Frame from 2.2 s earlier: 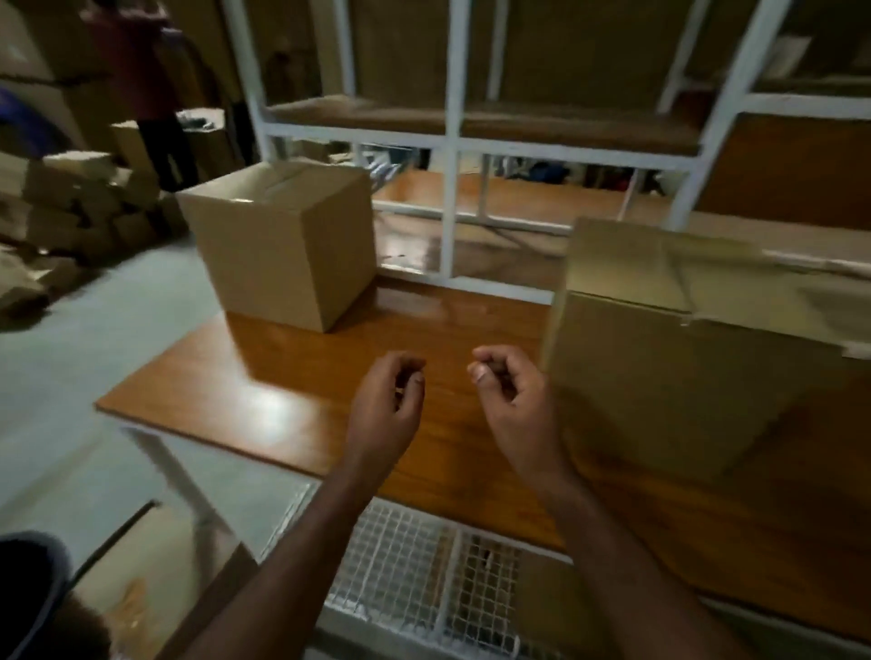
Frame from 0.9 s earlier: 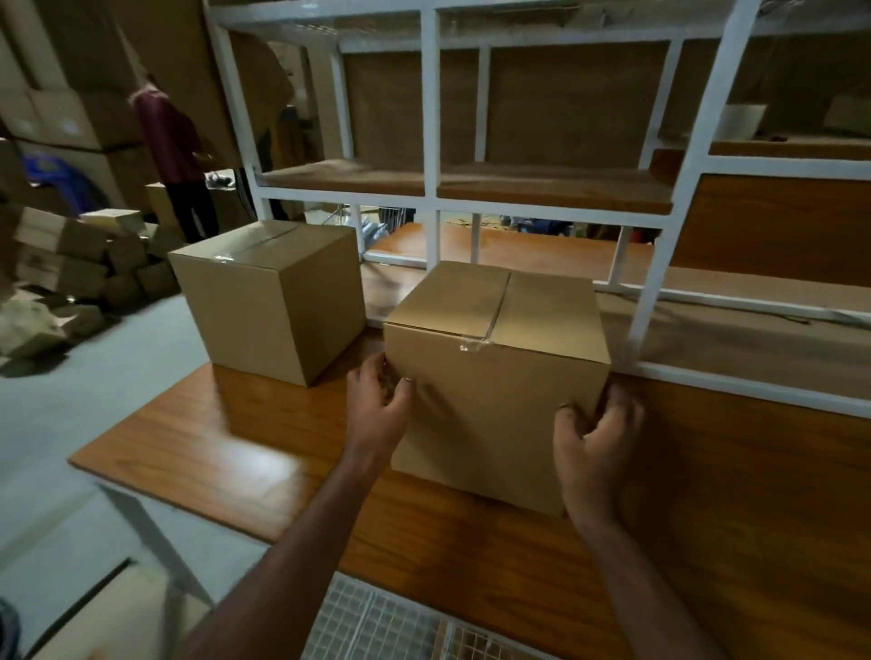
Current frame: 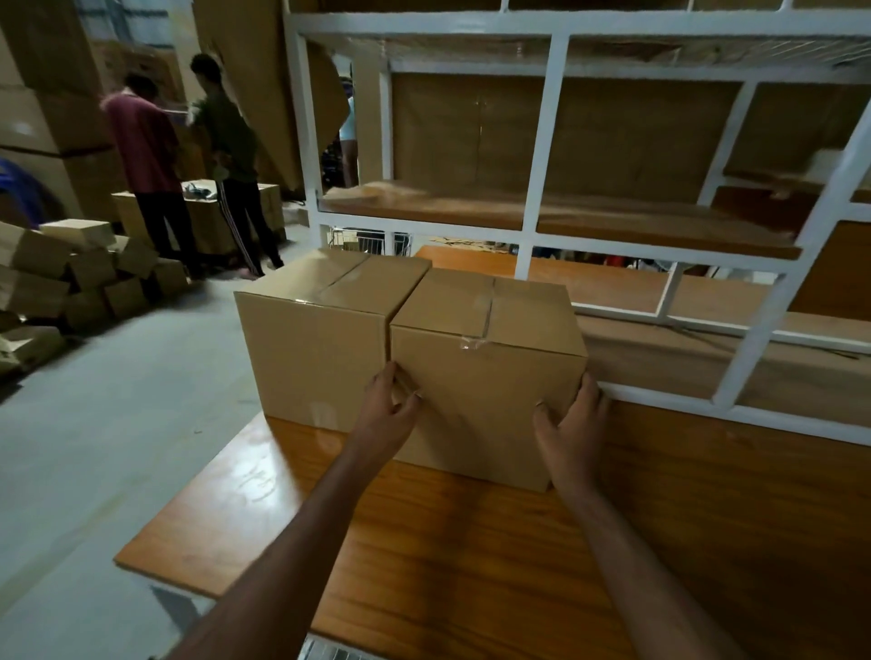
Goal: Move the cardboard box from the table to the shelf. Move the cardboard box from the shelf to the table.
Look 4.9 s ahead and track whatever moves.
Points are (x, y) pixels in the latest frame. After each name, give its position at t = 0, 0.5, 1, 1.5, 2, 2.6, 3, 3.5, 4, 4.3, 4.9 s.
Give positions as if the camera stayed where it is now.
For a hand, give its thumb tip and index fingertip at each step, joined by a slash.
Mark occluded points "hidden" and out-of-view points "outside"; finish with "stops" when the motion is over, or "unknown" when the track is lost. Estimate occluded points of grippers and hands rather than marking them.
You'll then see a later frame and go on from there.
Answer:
plain taped cardboard box: (486, 377) (476, 369) (554, 380) stops
taped cardboard box: hidden hidden hidden outside outside outside outside outside hidden outside (855, 429)
left hand: (418, 397)/(405, 368) (428, 393)/(410, 363) (517, 401)/(515, 376) outside outside unknown
right hand: (541, 403)/(589, 372) (523, 392)/(582, 361) (617, 428)/(633, 395) outside outside unknown

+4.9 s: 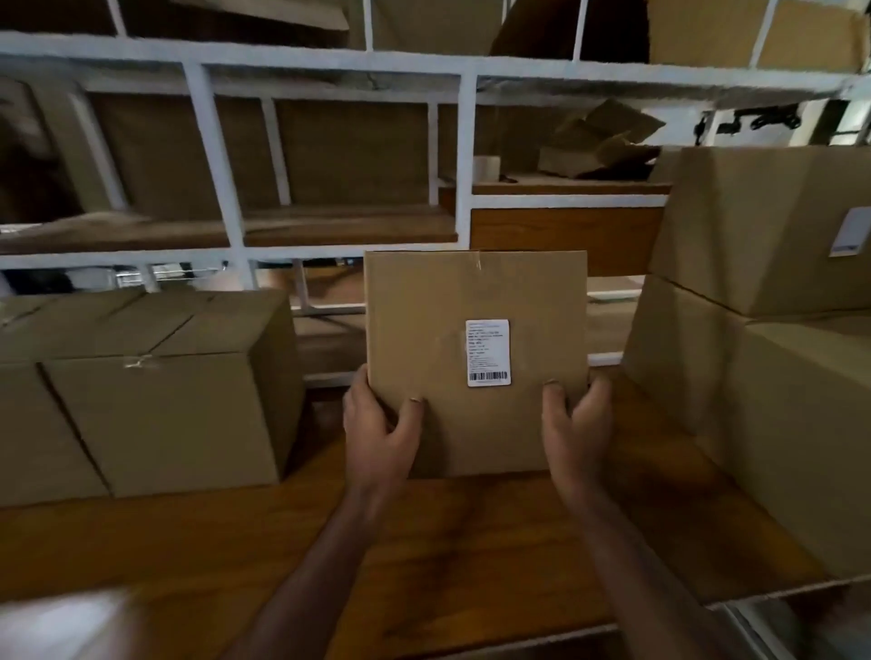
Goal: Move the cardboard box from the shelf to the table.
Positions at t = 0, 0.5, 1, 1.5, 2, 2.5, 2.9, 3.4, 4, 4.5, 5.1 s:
taped cardboard box: (476, 362) (490, 377) (484, 373) (482, 360) (488, 362) (489, 361) (489, 360) (491, 362) (491, 364) (491, 365) (491, 374)
white barcode label with blue back: (487, 352) (487, 352) (487, 352) (487, 352) (487, 352) (487, 352) (487, 352) (487, 352) (507, 346) (524, 341) (568, 341)
left hand: (416, 393)/(374, 361) (419, 381)/(398, 384) (436, 308)/(387, 288) (424, 296)/(406, 277) (425, 299)/(407, 278) (428, 302)/(408, 280) (429, 302)/(408, 281) (428, 302)/(407, 283) (428, 307)/(410, 286) (433, 308)/(412, 287) (438, 318)/(416, 295)
right hand: (551, 380)/(573, 374) (564, 378)/(581, 375) (558, 372)/(585, 356) (549, 362)/(579, 340) (464, 333)/(456, 313) (473, 335)/(464, 333) (469, 342)/(448, 327) (473, 349)/(448, 324) (463, 346)/(454, 336) (512, 342)/(505, 339) (530, 351)/(548, 347)

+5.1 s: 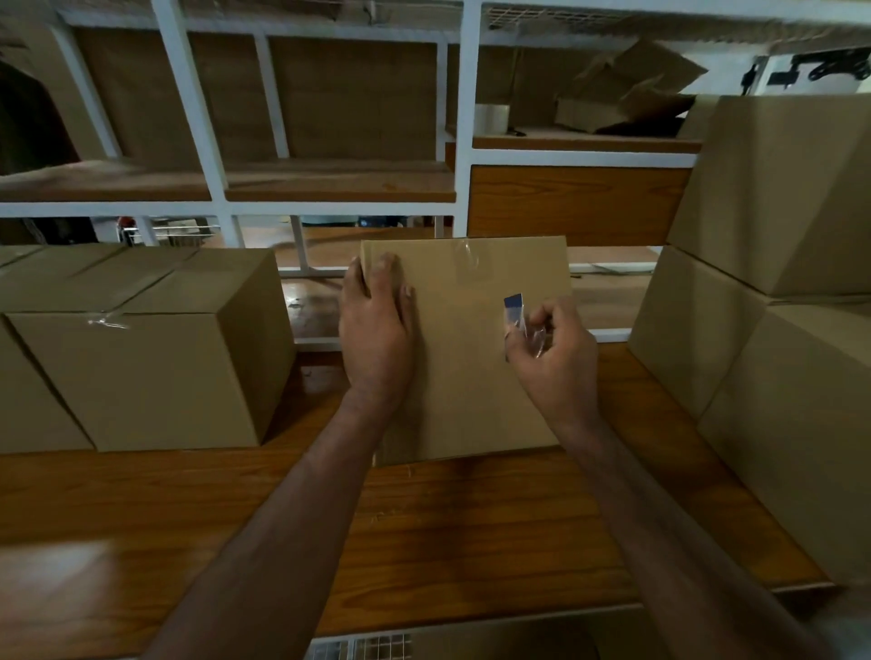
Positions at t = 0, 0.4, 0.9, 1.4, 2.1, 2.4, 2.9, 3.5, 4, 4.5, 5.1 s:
taped cardboard box: (467, 348) (470, 363) (467, 402) stops
white barcode label with blue back: (516, 318) (539, 360) (499, 439) (433, 532) (374, 540) (332, 470) (336, 413) (334, 415) (331, 420) (332, 416) (334, 409)
left hand: (410, 285)/(389, 258) (411, 302)/(388, 272) (402, 361)/(381, 326) (376, 445)/(356, 415) (403, 471)/(402, 495) (339, 422)/(347, 419) (354, 368)/(366, 374) (355, 365)/(360, 378) stops
right hand: (507, 326)/(529, 321) (547, 347)/(549, 340) (524, 404)/(525, 396) (479, 482)/(480, 478) (449, 508)/(453, 484) (461, 482)/(466, 450) (461, 479)/(471, 433) (440, 495)/(440, 451) (439, 490)/(450, 443) (423, 490)/(433, 438) (455, 491)/(461, 442)

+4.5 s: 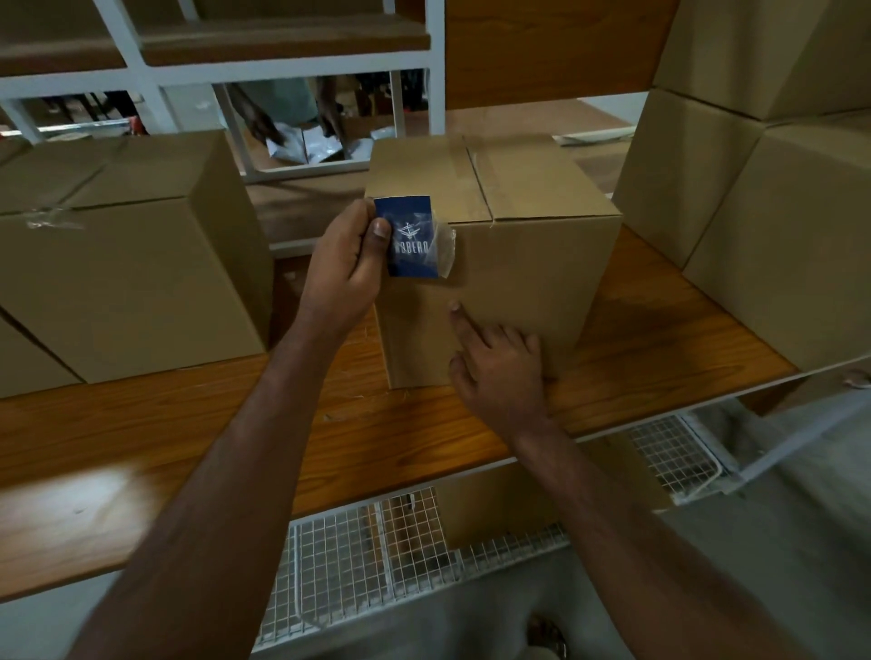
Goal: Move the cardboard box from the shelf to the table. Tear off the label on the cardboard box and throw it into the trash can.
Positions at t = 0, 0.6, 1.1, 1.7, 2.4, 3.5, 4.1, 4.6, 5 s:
taped cardboard box: (490, 260) (490, 260) (490, 260) (486, 255) (166, 415) outside outside stops
white barcode label with blue back: (407, 237) (407, 240) (388, 235) (368, 266) outside outside outside outside hidden
left hand: (384, 224)/(389, 240) (381, 225)/(383, 243) (364, 228)/(374, 235) (343, 273)/(362, 287) outside outside outside outside outside
right hand: (459, 352)/(460, 301) (491, 346)/(489, 301) (550, 306)/(584, 281) (544, 289)/(573, 272) (266, 453)/(320, 387) outside outside outside outside

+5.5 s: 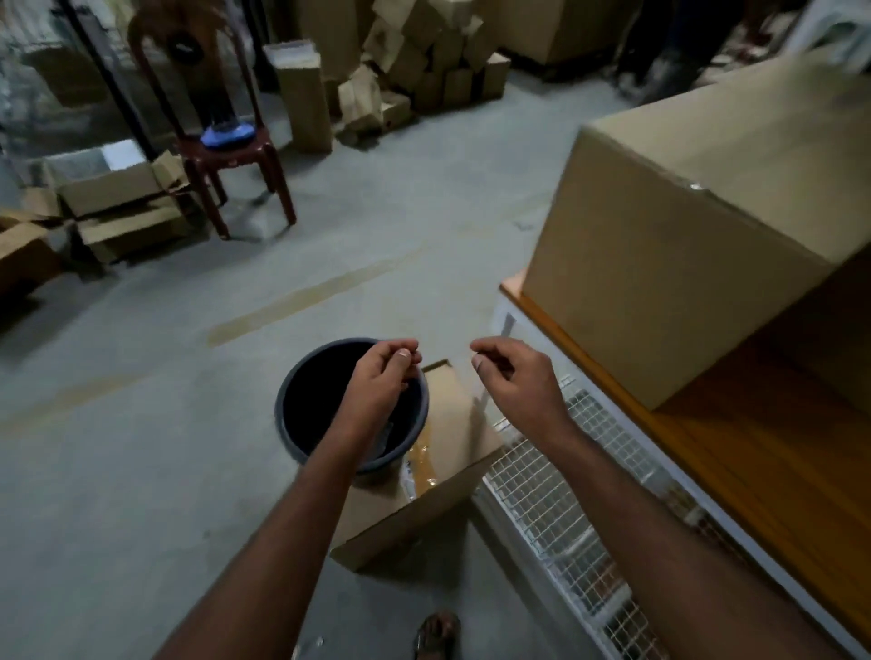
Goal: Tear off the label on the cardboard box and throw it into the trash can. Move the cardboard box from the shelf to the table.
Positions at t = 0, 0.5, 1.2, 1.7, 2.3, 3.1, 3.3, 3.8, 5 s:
left hand: (404, 351)/(418, 343) outside unknown
right hand: (477, 359)/(471, 344) outside unknown

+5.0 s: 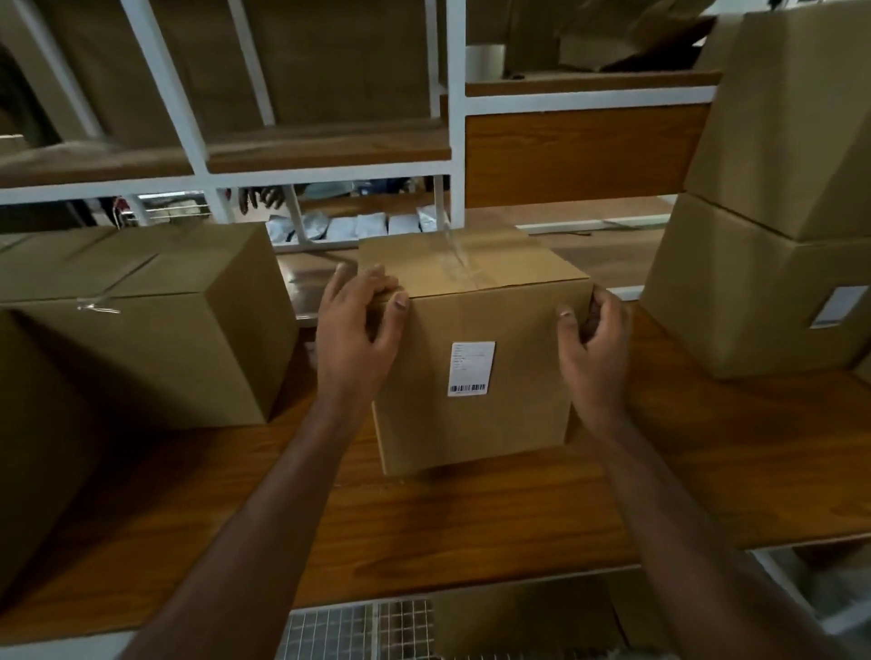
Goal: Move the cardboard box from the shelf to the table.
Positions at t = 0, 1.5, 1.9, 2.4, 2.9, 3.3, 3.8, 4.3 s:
taped cardboard box: (472, 351) (483, 328) stops
white barcode label with dark back: (471, 369) (483, 373) (484, 369) (483, 376) (484, 373) (479, 387) (497, 399) (509, 387)
left hand: (401, 295)/(397, 280) (418, 314)/(418, 301) (419, 313)/(417, 301) (417, 316)/(415, 301) (415, 315)/(415, 301) (414, 317)/(414, 300) (411, 319)/(412, 301) (436, 370)/(442, 329)
right hand: (562, 308)/(586, 290) (499, 369)/(511, 350) (498, 369)/(515, 341) (499, 376)/(509, 355) (492, 381)/(516, 348) (491, 387)/(500, 379) (513, 404)/(510, 388) (526, 402)/(518, 381)

